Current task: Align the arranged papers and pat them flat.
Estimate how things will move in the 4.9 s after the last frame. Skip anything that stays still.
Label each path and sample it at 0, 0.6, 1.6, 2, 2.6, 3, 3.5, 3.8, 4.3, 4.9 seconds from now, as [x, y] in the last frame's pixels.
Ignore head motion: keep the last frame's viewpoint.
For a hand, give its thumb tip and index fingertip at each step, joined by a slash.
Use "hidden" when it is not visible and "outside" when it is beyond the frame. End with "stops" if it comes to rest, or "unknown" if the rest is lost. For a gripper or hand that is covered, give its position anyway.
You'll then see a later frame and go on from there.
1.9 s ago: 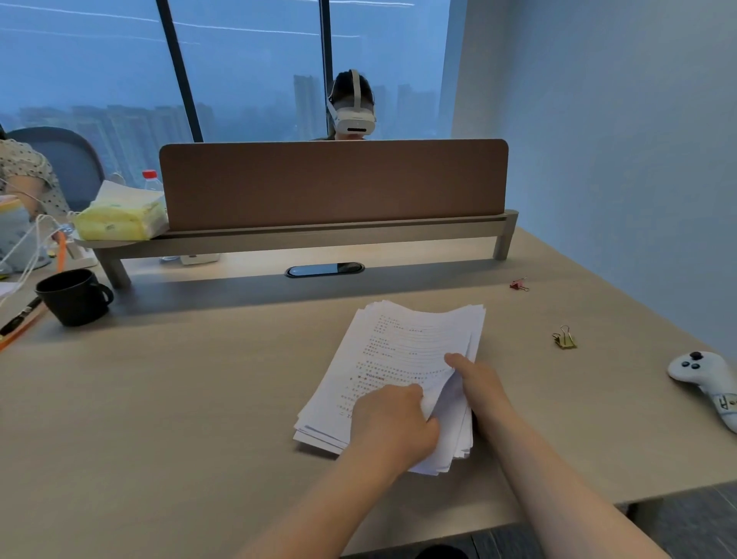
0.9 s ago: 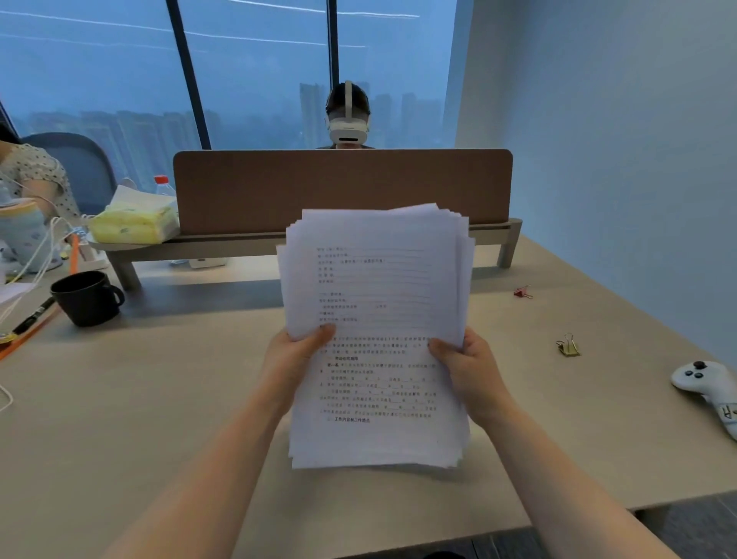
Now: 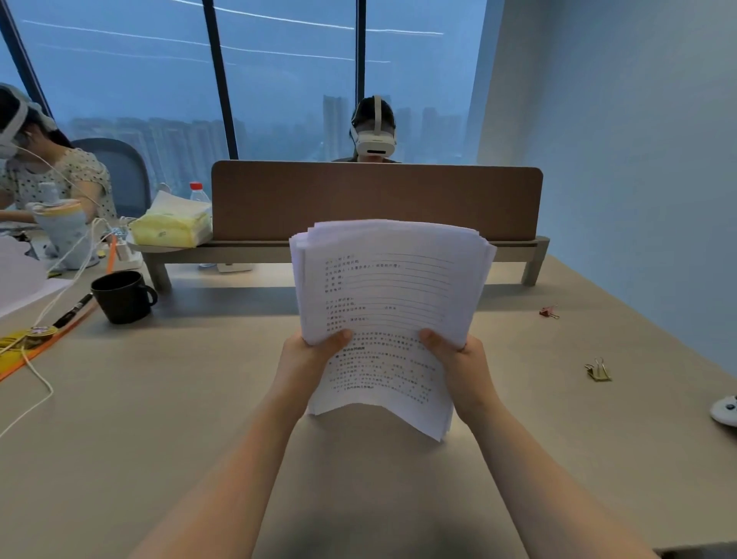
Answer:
stack of printed papers: [383, 328] [373, 334] [364, 343] [363, 362] [362, 346] [364, 348] [365, 351] [364, 351] [364, 350] [358, 352]
left hand: [351, 333]/[346, 322] [343, 366]/[340, 359] [310, 298]/[303, 305] [287, 322]/[260, 291] [295, 319]/[290, 325] [268, 270]/[271, 286] [269, 279]/[276, 299] [269, 284]/[275, 302] [280, 275]/[278, 290] [287, 306]/[279, 305]
right hand: [420, 333]/[416, 329] [406, 360]/[406, 350] [434, 332]/[434, 328] [440, 355]/[439, 346] [431, 345]/[437, 328] [449, 314]/[450, 290] [456, 313]/[454, 291] [453, 311]/[447, 298] [452, 314]/[465, 284] [443, 320]/[469, 281]

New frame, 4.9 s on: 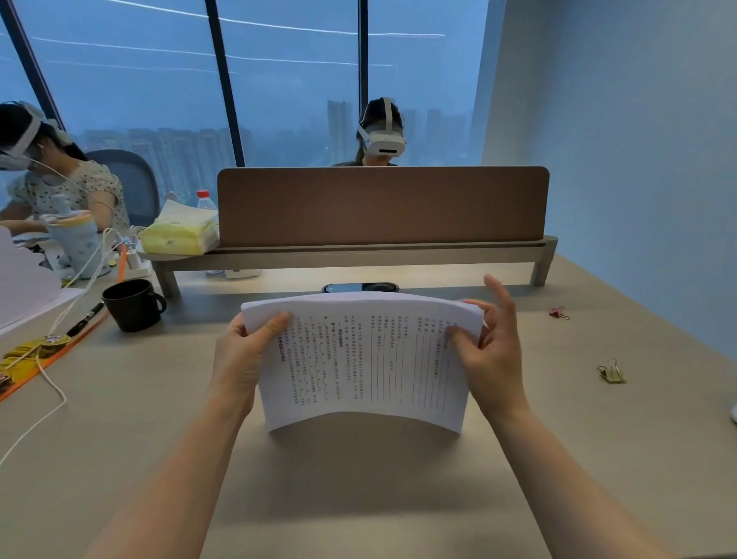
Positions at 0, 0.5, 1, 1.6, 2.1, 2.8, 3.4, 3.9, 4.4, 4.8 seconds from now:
stack of printed papers: [364, 357] [364, 358] [364, 358] [357, 369] [354, 356] [339, 342] [360, 348] [359, 324] [364, 338] [364, 338]
left hand: [292, 312]/[285, 311] [271, 284]/[276, 309] [296, 333]/[291, 326] [293, 368]/[293, 339] [299, 358]/[289, 349] [320, 278]/[316, 267] [315, 299]/[314, 299] [317, 286]/[321, 291] [336, 327]/[334, 328] [336, 321]/[333, 317]
right hand: [450, 323]/[475, 283] [445, 321]/[450, 285] [438, 342]/[431, 344] [432, 356]/[426, 342] [425, 364]/[427, 365] [388, 269]/[380, 284] [406, 286]/[400, 287] [397, 282]/[394, 282] [402, 314]/[395, 309] [407, 313]/[401, 327]

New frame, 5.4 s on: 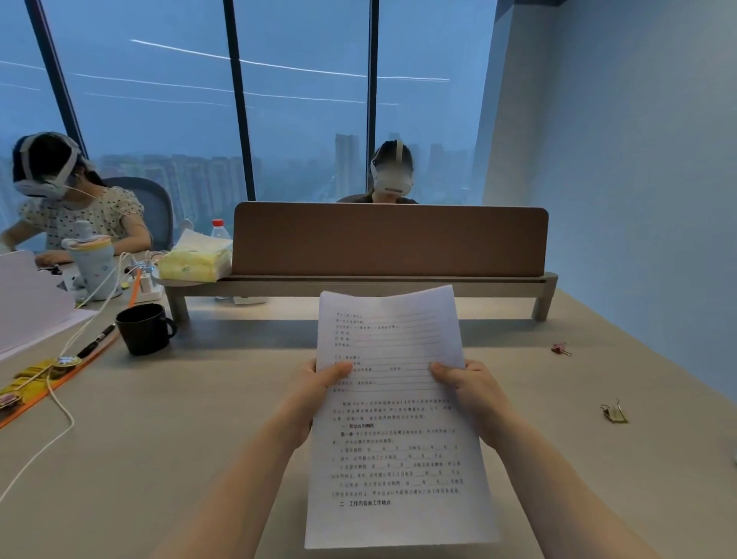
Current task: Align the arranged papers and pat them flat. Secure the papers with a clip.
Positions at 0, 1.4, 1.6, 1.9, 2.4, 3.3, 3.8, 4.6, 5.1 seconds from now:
stack of printed papers: [394, 403] [484, 463] [497, 464] [512, 467] [514, 469] [484, 479] [472, 475] stops
yellow binder clip: [615, 414] hidden hidden [617, 403] [597, 407] [495, 359] [444, 362] [438, 366] [438, 368]
left hand: [351, 365]/[351, 364] [431, 392]/[438, 396] [446, 392]/[454, 397] [461, 392]/[467, 396] [462, 394]/[468, 398] [431, 401]/[438, 407] [422, 402]/[428, 407] stops
right hand: [431, 367]/[420, 372] [588, 405]/[583, 393] [620, 401]/[620, 386] [616, 405]/[624, 392] [599, 396]/[599, 407] [486, 363]/[489, 344] [440, 359]/[436, 347] [436, 365]/[430, 356] [432, 364]/[425, 352]

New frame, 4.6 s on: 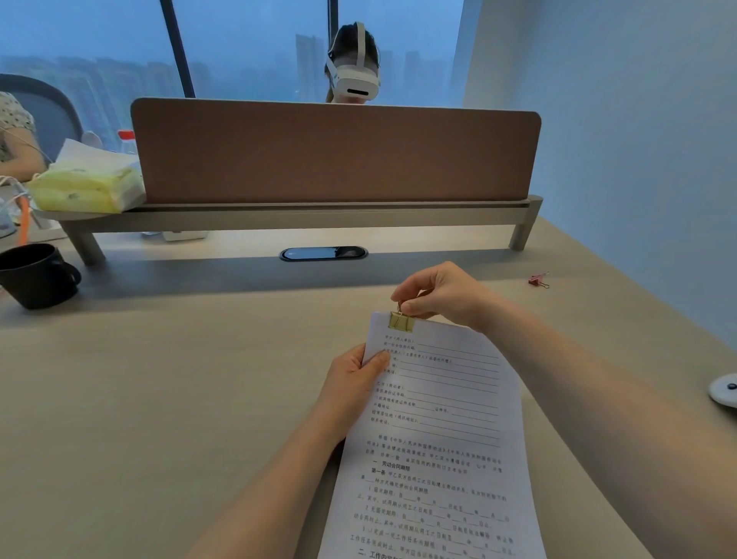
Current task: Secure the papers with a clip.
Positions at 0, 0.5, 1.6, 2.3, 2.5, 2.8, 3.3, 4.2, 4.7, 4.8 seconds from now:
stack of printed papers: [438, 429] [438, 433] [484, 387] [485, 368] [486, 367] [485, 367] [482, 375] [416, 429] [409, 438] [410, 439]
yellow binder clip: [401, 322] [399, 323] [450, 287] [455, 278] [454, 277] [454, 278] [449, 281] [373, 313] [367, 319] [366, 319]
pink binder clip: [537, 281] [537, 281] [537, 281] [535, 279] [536, 280] [535, 282] [539, 282] [455, 306] [448, 321] [451, 325]
left hand: [385, 355]/[395, 354] [386, 355]/[395, 355] [447, 316]/[448, 312] [451, 303]/[453, 299] [450, 305]/[453, 300] [450, 304]/[453, 299] [446, 309]/[448, 305] [374, 352]/[376, 346] [367, 359]/[368, 350] [366, 359]/[368, 349]
right hand: [402, 309]/[394, 300] [397, 309]/[388, 294] [541, 283]/[538, 306] [547, 265]/[537, 282] [546, 272]/[540, 284] [549, 278]/[543, 282] [551, 271]/[545, 279] [457, 294]/[454, 282] [446, 308]/[444, 299] [448, 310]/[445, 302]

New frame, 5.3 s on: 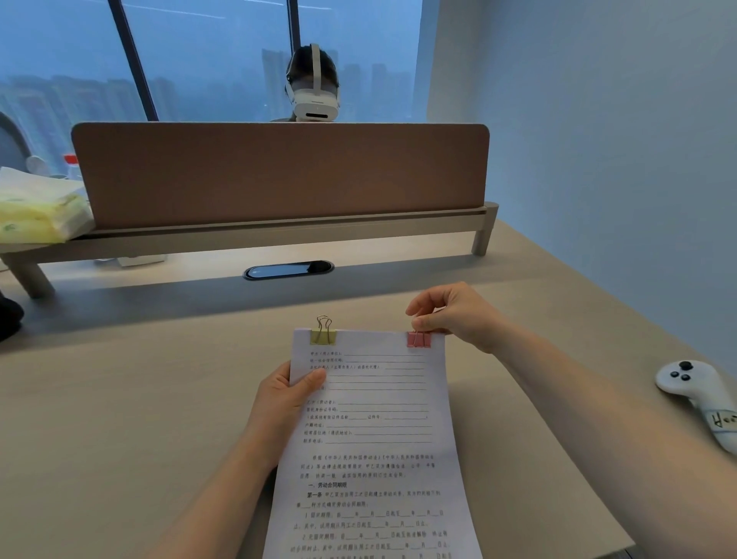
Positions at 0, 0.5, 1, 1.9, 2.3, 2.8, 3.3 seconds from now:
stack of printed papers: [371, 456] [368, 449] [337, 425] [183, 378] [138, 379] [140, 382] [145, 386]
yellow binder clip: [322, 335] [312, 332] [273, 328] [125, 297] [95, 295] [101, 308] [104, 317]
pink binder clip: [419, 339] [409, 327] [364, 316] [218, 290] [184, 296] [181, 307] [184, 308]
left hand: [324, 377]/[326, 368] [317, 373]/[320, 367] [280, 363]/[283, 362] [112, 386]/[125, 390] [72, 376]/[83, 377] [77, 375]/[87, 378] [79, 381]/[74, 390]
right hand: [412, 322]/[409, 318] [413, 302]/[410, 301] [392, 370]/[379, 374] [257, 365]/[239, 368] [213, 361]/[206, 372] [207, 360]/[214, 372] [208, 365]/[219, 365]

